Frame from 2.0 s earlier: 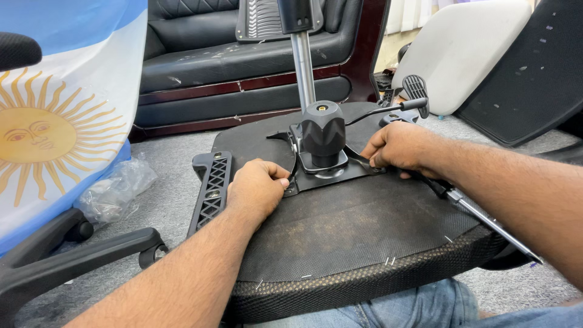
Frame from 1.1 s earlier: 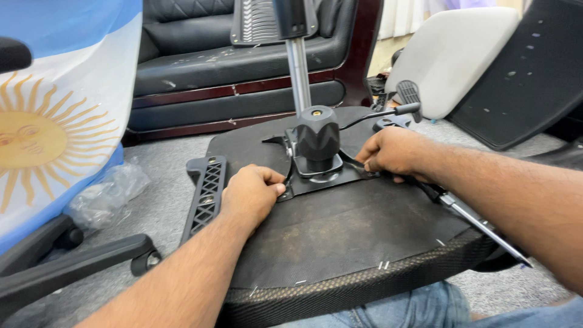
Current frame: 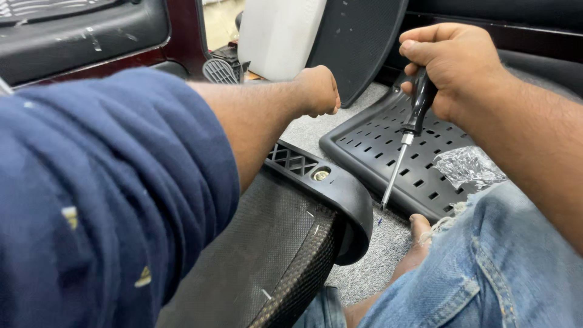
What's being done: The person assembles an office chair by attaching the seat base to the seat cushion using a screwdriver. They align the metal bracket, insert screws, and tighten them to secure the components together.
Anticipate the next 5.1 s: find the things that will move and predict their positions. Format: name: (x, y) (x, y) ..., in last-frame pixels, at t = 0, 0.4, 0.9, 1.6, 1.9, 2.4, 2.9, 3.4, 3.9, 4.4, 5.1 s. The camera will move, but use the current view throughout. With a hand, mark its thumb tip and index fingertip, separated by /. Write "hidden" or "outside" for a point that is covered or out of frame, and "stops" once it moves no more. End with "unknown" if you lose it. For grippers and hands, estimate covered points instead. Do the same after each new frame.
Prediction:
black-handled screwdriver: (411, 129) (398, 139) (378, 147) (377, 121) (366, 103) (358, 111) (363, 122) (369, 121) (366, 120) (362, 106) (327, 152)
black office chair seat with armrests and base mechanism: (241, 255) (241, 255) (239, 264) (199, 246) (184, 258) (139, 235) (139, 235) (139, 235) (139, 235) (139, 235) (132, 284)
small brass screw: hidden hidden hidden (339, 139) (339, 139) (339, 139) (342, 154) (349, 162) hidden hidden hidden
left hand: (331, 109)/(329, 111) (336, 121)/(334, 117) (306, 134)/(303, 130) (255, 150)/(252, 147) (251, 148)/(249, 145) (335, 117)/(323, 109) (399, 213)/(397, 210) (355, 209)/(353, 202) (348, 212)/(340, 191) (381, 214)/(383, 197) outside
right hand: (403, 44)/(401, 42) (362, 85)/(361, 75) (364, 136)/(378, 136) (390, 103)/(391, 98) (383, 93)/(380, 84) (368, 107)/(366, 92) (376, 107)/(367, 98) (383, 96)/(375, 90) (383, 89)/(378, 81) (379, 65)/(381, 60) (294, 196)/(337, 162)

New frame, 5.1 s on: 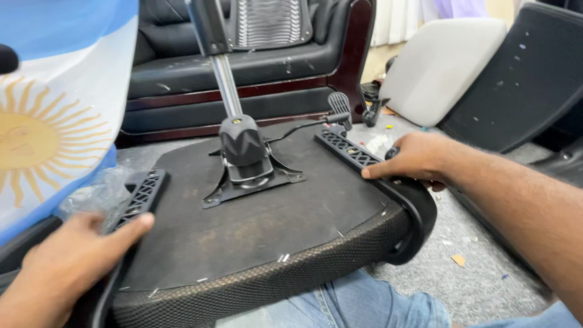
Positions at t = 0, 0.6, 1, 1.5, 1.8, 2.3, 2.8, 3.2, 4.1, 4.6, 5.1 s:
black-handled screwdriver: (394, 155) (384, 158) (390, 155) (315, 82) (271, 137) (314, 142) (312, 138) (313, 145) (306, 153) (302, 155) (286, 162)
black office chair seat with armrests and base mechanism: (260, 200) (254, 195) (251, 200) (248, 217) stops
left hand: (151, 217)/(123, 230) (138, 247)/(116, 256) (138, 272)/(108, 257) (162, 201)/(174, 191) (203, 197)/(202, 184) (216, 213)/(226, 195) (213, 211)/(232, 194) (216, 210)/(229, 203) (223, 214)/(225, 210) (220, 210)/(210, 213) (214, 212)/(209, 211)
right hand: (365, 177)/(398, 167) (375, 182)/(391, 166) (391, 182)/(398, 162) (322, 102)/(320, 46) (254, 109)/(278, 48) (287, 157)/(298, 138) (286, 160)/(292, 142) (285, 163)/(291, 147) (280, 171)/(282, 158) (277, 171)/(278, 160) (266, 178)/(264, 169)

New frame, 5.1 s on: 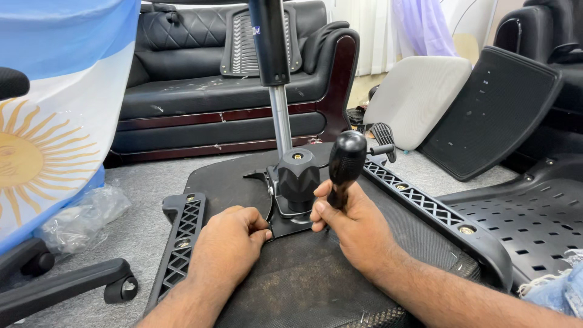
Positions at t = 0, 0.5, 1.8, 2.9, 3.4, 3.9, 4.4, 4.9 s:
black-handled screwdriver: (340, 190) (339, 191) (341, 177) (330, 177) (329, 180) (329, 178) (331, 176) (332, 174)
left hand: (268, 234)/(261, 232) (272, 239)/(261, 239) (270, 235)/(275, 222) (263, 238)/(262, 232) (265, 239)/(260, 230) (266, 239)/(258, 231) (266, 238)/(259, 224) (262, 238)/(265, 219)
right hand: (320, 204)/(317, 195) (319, 205)/(316, 196) (319, 201)/(315, 204) (311, 203)/(308, 208) (311, 206)/(308, 213) (309, 206)/(306, 212) (313, 202)/(307, 212) (315, 202)/(311, 209)

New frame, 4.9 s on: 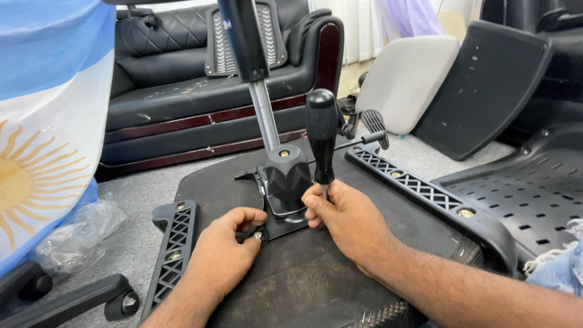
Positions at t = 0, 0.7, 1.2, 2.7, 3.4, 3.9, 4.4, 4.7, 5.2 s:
black-handled screwdriver: (323, 168) (321, 163) (321, 166) (325, 161) (322, 163) (323, 163) (341, 156) (327, 150) (306, 153)
left hand: (259, 239)/(261, 220) (260, 237)/(255, 217) (252, 243)/(261, 227) (261, 237)/(259, 226) (266, 239)/(255, 230) (259, 239)/(258, 220) (257, 237)/(257, 229) (262, 238)/(259, 234) (258, 240)/(256, 240)
right hand: (308, 198)/(305, 206) (306, 196)/(302, 204) (306, 197)/(302, 206) (309, 193)/(305, 203) (308, 195)/(304, 204) (308, 195)/(304, 205) (321, 212)/(314, 191) (308, 202)/(307, 190) (285, 210)/(288, 196)

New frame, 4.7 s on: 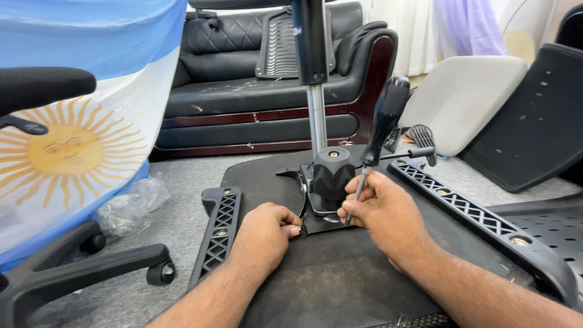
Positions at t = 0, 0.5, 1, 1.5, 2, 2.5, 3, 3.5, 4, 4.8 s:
black-handled screwdriver: (372, 155) (352, 155) (359, 156) (347, 162) (344, 165) (341, 163) (340, 164) (340, 163) (340, 163) (332, 159)
left hand: (298, 229)/(295, 226) (295, 231)/(293, 231) (310, 230)/(288, 233) (307, 231)/(285, 226) (295, 231)/(299, 226) (294, 229)/(296, 225) (294, 229)/(296, 225) (294, 228)/(297, 225) (293, 228)/(297, 224) (286, 224)/(294, 216)
right hand: (347, 201)/(347, 191) (325, 206)/(329, 194) (328, 207)/(330, 195) (323, 206)/(324, 197) (322, 207)/(323, 199) (318, 207)/(319, 200) (318, 207)/(319, 201) (318, 206)/(318, 200) (318, 206)/(318, 200) (317, 202)/(312, 191)

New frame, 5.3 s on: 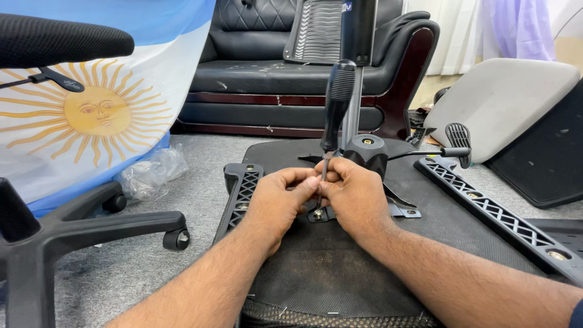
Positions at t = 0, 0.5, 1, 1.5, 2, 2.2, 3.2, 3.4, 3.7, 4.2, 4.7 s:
black-handled screwdriver: (330, 141) (326, 143) (318, 145) (320, 144) (319, 144) (322, 145) (311, 144) (296, 148) (308, 146) (308, 145) (320, 150)
left hand: (313, 181)/(318, 179) (325, 183)/(322, 179) (321, 179)/(319, 182) (319, 178)/(318, 178) (317, 177)/(317, 178) (322, 180)/(319, 180) (319, 179)/(317, 174) (319, 179)/(316, 180) (319, 183)/(311, 177) (317, 180)/(316, 171) (324, 184)/(317, 182)
right hand: (318, 181)/(317, 173) (323, 185)/(319, 171) (319, 188)/(317, 171) (324, 198)/(320, 186) (315, 203)/(321, 208) (314, 201)/(318, 203) (316, 198)/(315, 197) stops

